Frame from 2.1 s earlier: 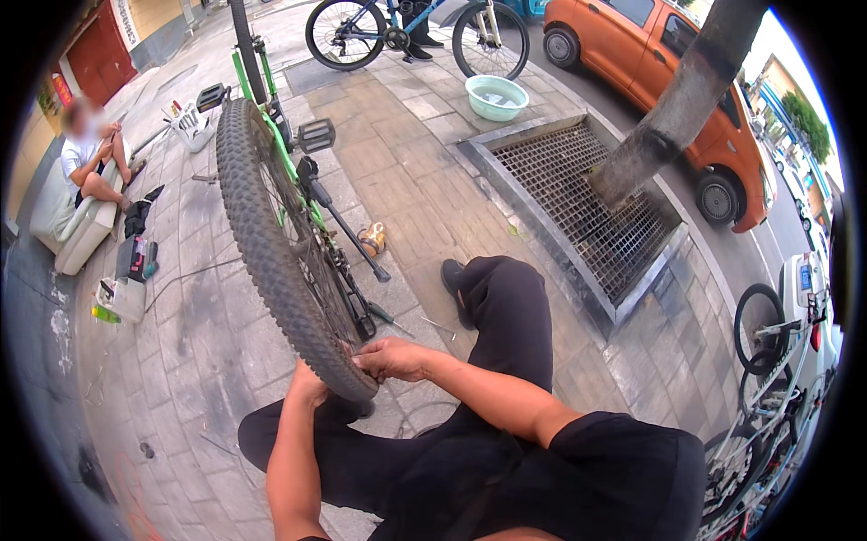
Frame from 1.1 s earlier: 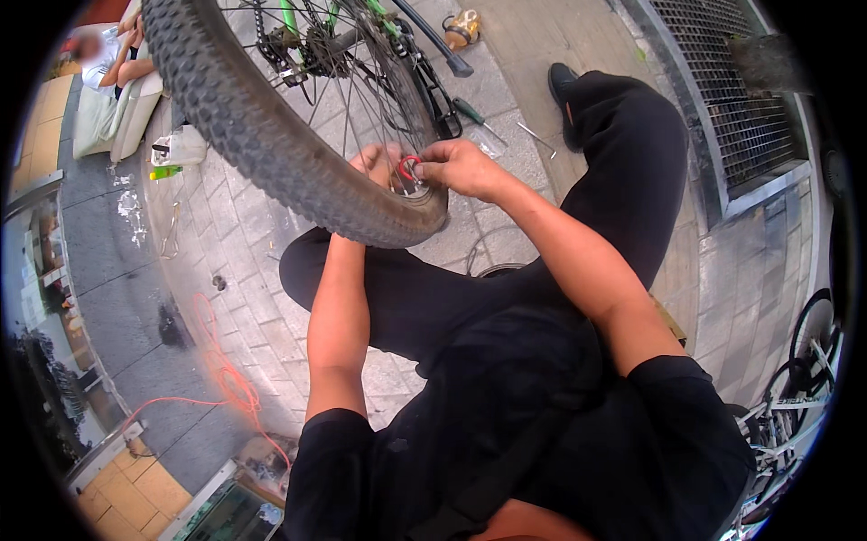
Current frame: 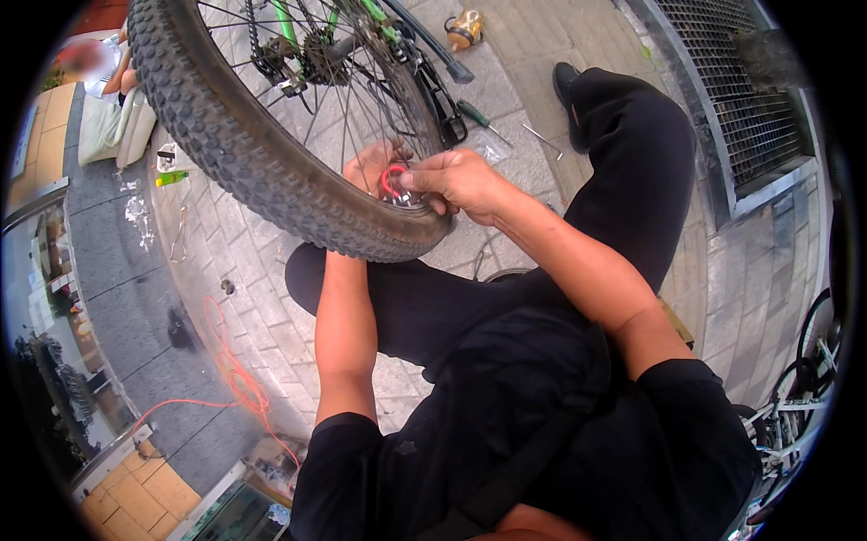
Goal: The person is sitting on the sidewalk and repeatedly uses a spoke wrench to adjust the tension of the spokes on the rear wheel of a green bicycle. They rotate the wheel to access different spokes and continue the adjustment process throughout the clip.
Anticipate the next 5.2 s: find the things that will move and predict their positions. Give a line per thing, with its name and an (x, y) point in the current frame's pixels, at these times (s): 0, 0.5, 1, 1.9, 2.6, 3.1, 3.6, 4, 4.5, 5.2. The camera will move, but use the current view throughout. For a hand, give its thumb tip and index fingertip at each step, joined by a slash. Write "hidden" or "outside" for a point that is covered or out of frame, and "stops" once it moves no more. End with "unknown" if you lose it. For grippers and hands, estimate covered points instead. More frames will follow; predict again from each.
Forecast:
rear bicycle wheel with knobby tire: (294, 111) (324, 63) (331, 57) (339, 52) (341, 61) (350, 49) (352, 48) (327, 98) (310, 106) (291, 132)
red spoke wrench: (394, 180) (402, 189) hidden hidden hidden hidden hidden hidden (407, 147) (514, 187)
left hand: (381, 144)/(399, 147) (393, 166)/(394, 168) (404, 183)/(415, 163) (434, 172)/(423, 181) (436, 168)/(429, 173) (416, 179)/(426, 172) (424, 169)/(427, 167) (417, 171)/(422, 177) (392, 149)/(404, 153) (417, 169)/(401, 158)
right hand: (405, 181)/(408, 190) (413, 185)/(418, 192) (421, 182)/(420, 185) (433, 187)/(433, 192) (434, 186)/(431, 191) (437, 183)/(431, 189) (442, 179)/(440, 186) (425, 188)/(427, 190) (420, 151)/(421, 160) (518, 193)/(530, 192)

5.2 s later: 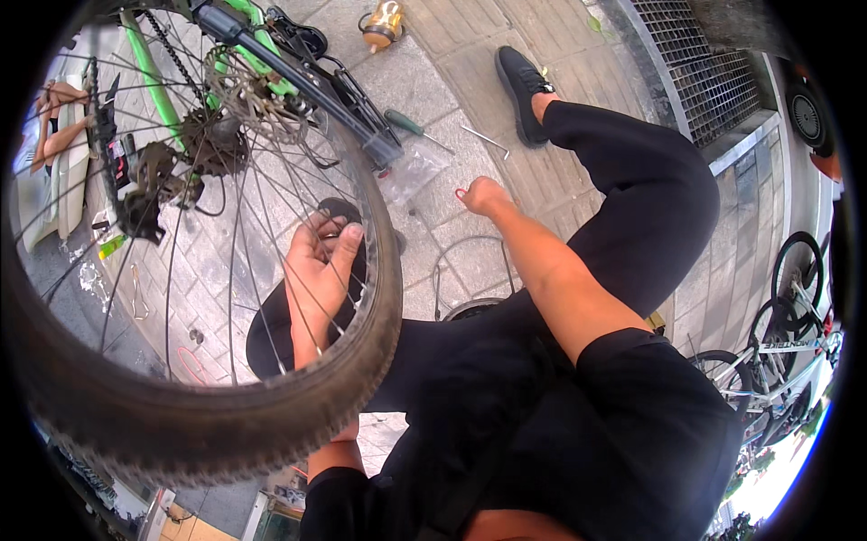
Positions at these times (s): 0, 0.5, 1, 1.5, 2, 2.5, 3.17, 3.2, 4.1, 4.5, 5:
rear bicycle wheel with knobby tire: (203, 223) (185, 222) (189, 189) (246, 108) (239, 117) (242, 130) (250, 129) (250, 128) (103, 199) (153, 171) (206, 151)
silver L-shaped hex key: (486, 139) (475, 131) (460, 111) outside outside outside hidden hidden hidden hidden hidden
left hand: (351, 230)/(331, 213) (345, 229)/(337, 221) (359, 227)/(340, 217) (366, 206)/(343, 198) (359, 202)/(339, 197) (366, 202)/(348, 195) (368, 203)/(349, 196) (368, 203)/(348, 196) (195, 409)/(169, 332) (332, 410)/(291, 368) (327, 353)/(314, 336)
right hand: (465, 194)/(477, 190) (499, 143)/(497, 138) (471, 126)/(475, 126) outside outside outside stops

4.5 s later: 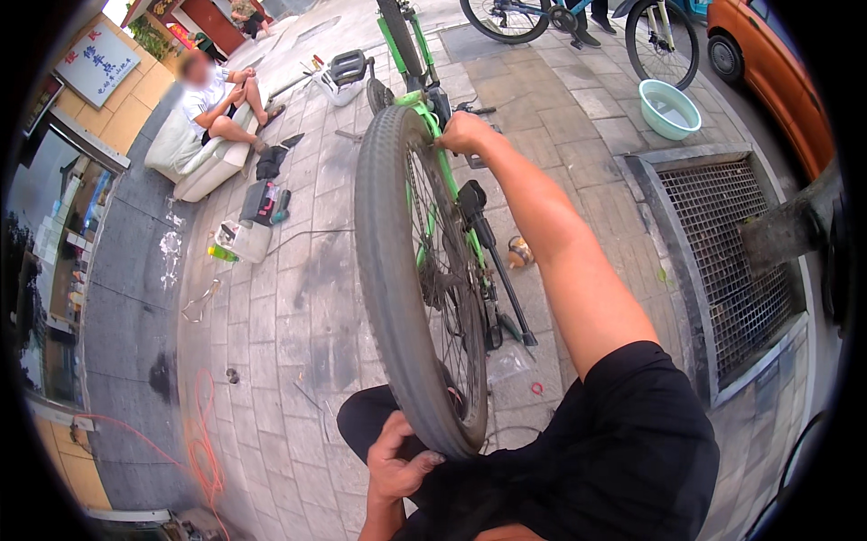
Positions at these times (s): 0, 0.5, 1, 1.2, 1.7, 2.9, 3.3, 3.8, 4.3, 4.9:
left hand: (444, 455)/(429, 423) (425, 439)/(421, 425) (436, 448)/(421, 420) (447, 455)/(432, 432) (437, 443)/(432, 430) (430, 447)/(421, 414) (430, 452)/(419, 417) (430, 441)/(424, 415) (450, 453)/(454, 434) (436, 448)/(422, 421)

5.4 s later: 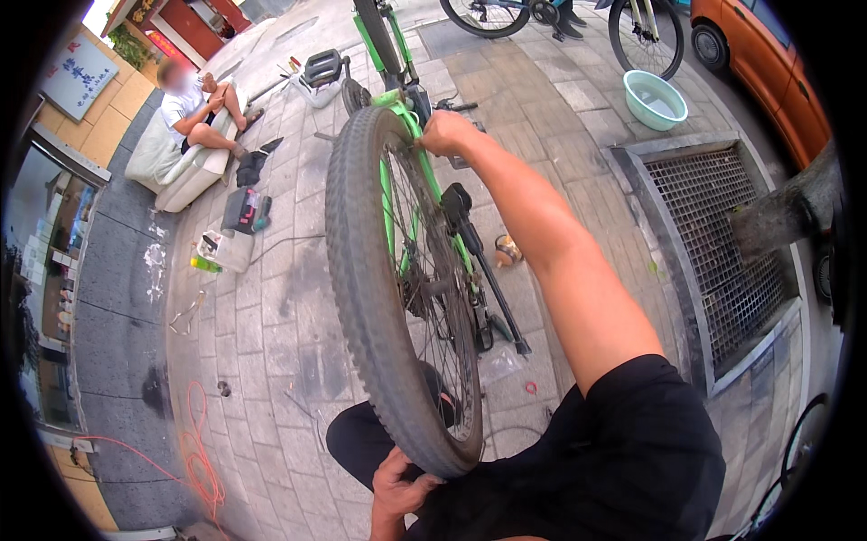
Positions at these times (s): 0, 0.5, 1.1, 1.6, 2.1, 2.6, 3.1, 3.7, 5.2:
left hand: (441, 473)/(430, 453) (444, 467)/(445, 454) (442, 475)/(425, 446) (424, 455)/(420, 439) (452, 478)/(433, 453) (414, 454)/(402, 440) (434, 486)/(411, 444) (431, 484)/(409, 442) (442, 481)/(423, 451)

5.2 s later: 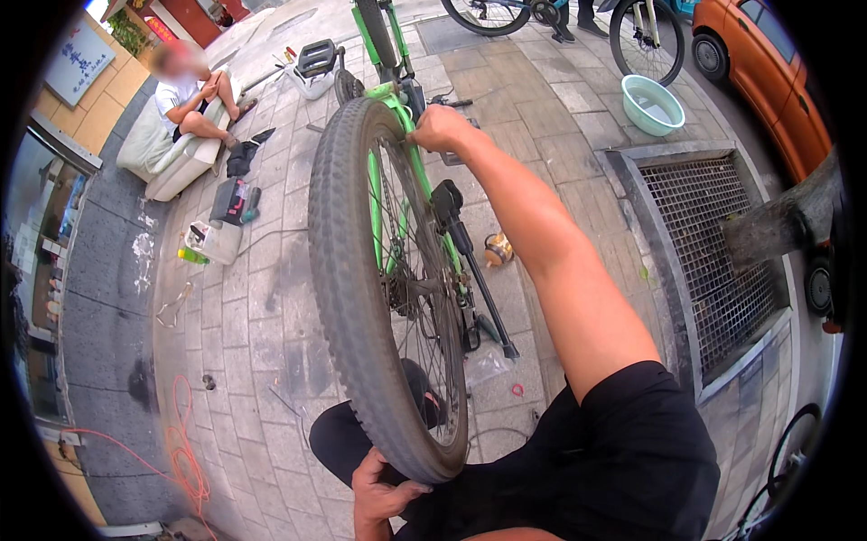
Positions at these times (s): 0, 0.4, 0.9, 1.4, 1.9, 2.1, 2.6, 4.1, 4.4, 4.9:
rear bicycle wheel with knobby tire: (389, 288) (388, 290) (386, 288) (383, 290) (381, 289) (379, 290) (385, 289) (395, 293) (400, 295) (406, 303)
left hand: (427, 486)/(407, 454) (430, 485)/(409, 452) (437, 481)/(424, 460) (439, 480)/(429, 459) (431, 463)/(429, 443) (370, 408)/(367, 391) (289, 103)/(344, 125) (292, 168)/(350, 157) (292, 221)/(347, 192) (331, 364)/(341, 254)

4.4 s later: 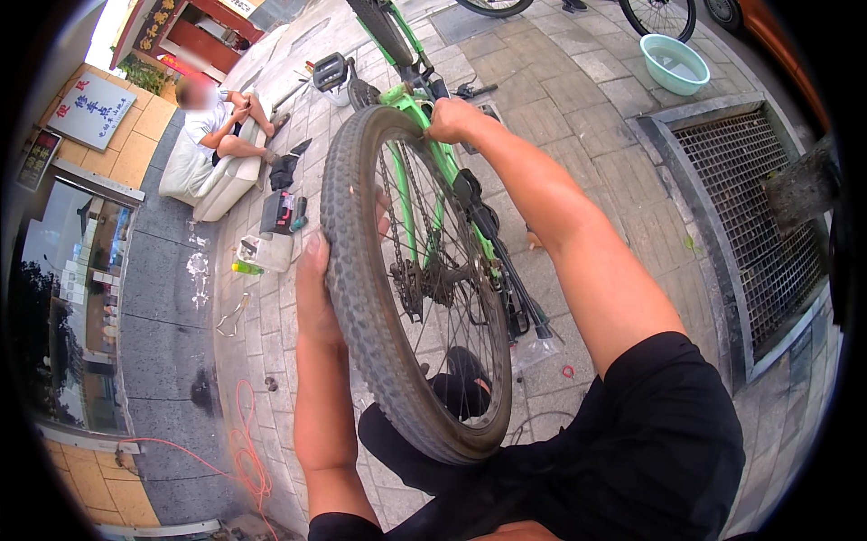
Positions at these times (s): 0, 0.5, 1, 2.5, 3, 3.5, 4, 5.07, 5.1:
rear bicycle wheel with knobby tire: (417, 284) (420, 291) (418, 305) (372, 298) (403, 297) (416, 304) (411, 305) (461, 254) (468, 253)
red spoke wrench: (568, 371) (568, 371) (568, 371) hidden hidden (494, 386) (487, 393) hidden hidden
silver L-shaped hex key: hidden hidden (547, 256) (583, 323) stops
left hand: (311, 230)/(363, 197) (346, 347)/(363, 252) (402, 353)/(425, 350) (485, 369)/(487, 370) (480, 346)/(487, 357) (479, 343)/(485, 357) (477, 357)/(477, 345) (499, 342)/(498, 346) (501, 344)/(500, 344)
right hand: (431, 134)/(441, 128) (428, 130)/(440, 127) (556, 255)/(554, 252) (555, 376)/(554, 374) (541, 362)/(539, 355) (494, 367)/(491, 358) (486, 374)/(481, 365) (490, 373)/(506, 365) (493, 373)/(509, 365)

